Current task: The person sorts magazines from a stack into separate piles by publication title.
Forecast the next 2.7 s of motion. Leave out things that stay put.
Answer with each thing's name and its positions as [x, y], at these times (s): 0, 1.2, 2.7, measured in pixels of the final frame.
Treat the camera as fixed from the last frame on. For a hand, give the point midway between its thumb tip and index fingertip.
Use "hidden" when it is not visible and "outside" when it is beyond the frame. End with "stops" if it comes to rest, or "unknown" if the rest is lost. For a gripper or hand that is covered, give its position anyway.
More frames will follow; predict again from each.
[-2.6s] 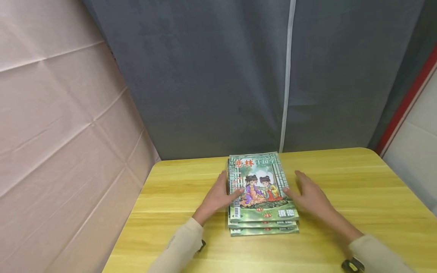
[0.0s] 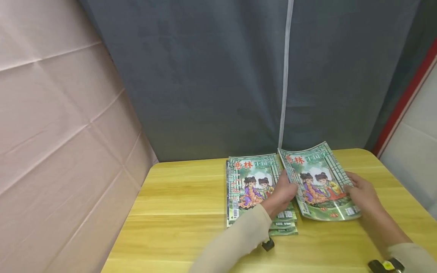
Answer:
left hand: [299, 179] [295, 167] [234, 189]
right hand: [349, 179] [339, 174] [282, 190]

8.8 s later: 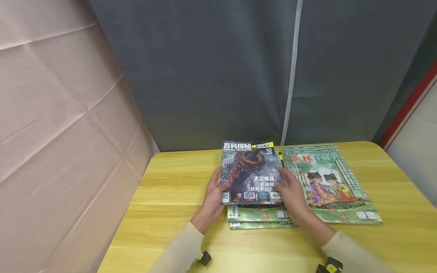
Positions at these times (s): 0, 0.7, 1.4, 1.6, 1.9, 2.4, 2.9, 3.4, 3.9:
dark blue science magazine: [251, 173] [208, 178] [199, 179] stops
green illustrated magazine: [260, 208] [260, 208] [260, 208] [260, 208] [260, 208] [260, 208] [260, 208] [265, 189] [263, 188]
left hand: [224, 175] [183, 180] [175, 180] [173, 180] [169, 178] [203, 171] [234, 183] [238, 187] [234, 177]
right hand: [278, 177] [232, 185] [218, 182] [216, 185] [219, 182] [256, 174] [281, 177] [280, 183] [279, 183]

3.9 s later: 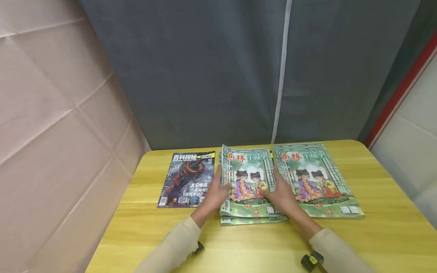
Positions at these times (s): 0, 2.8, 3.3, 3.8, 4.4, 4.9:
green illustrated magazine: [249, 182] [318, 188] stops
left hand: [225, 174] [294, 178] [293, 181] [266, 173] [225, 176] [228, 188]
right hand: [269, 180] [344, 175] [350, 174] [313, 177] [275, 185] [272, 186]

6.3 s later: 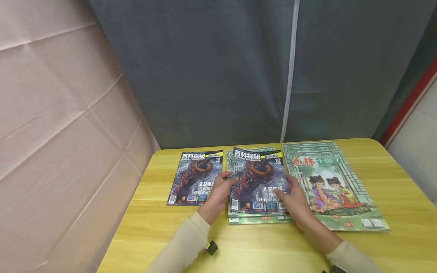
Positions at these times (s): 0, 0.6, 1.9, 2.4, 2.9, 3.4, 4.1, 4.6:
dark blue science magazine: [259, 180] [251, 180] [196, 185] stops
left hand: [236, 177] [224, 175] [171, 182] [172, 184] [188, 178] [225, 176] [232, 175] [232, 176]
right hand: [283, 183] [278, 179] [213, 182] [214, 184] [237, 174] [275, 172] [275, 181] [275, 181]

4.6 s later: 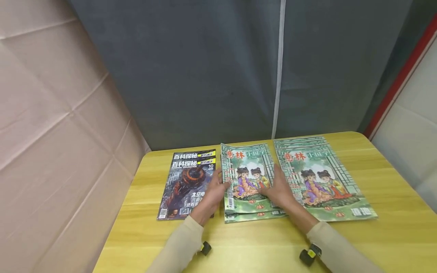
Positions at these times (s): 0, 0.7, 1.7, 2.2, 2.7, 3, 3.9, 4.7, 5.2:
green illustrated magazine: [251, 178] [251, 173] [314, 188] [328, 191] stops
left hand: [226, 175] [225, 174] [284, 188] [302, 191] [299, 186] [296, 197] [252, 172] [229, 184] [231, 184]
right hand: [269, 177] [275, 169] [336, 169] [352, 174] [351, 174] [349, 177] [292, 176] [270, 181] [270, 181]

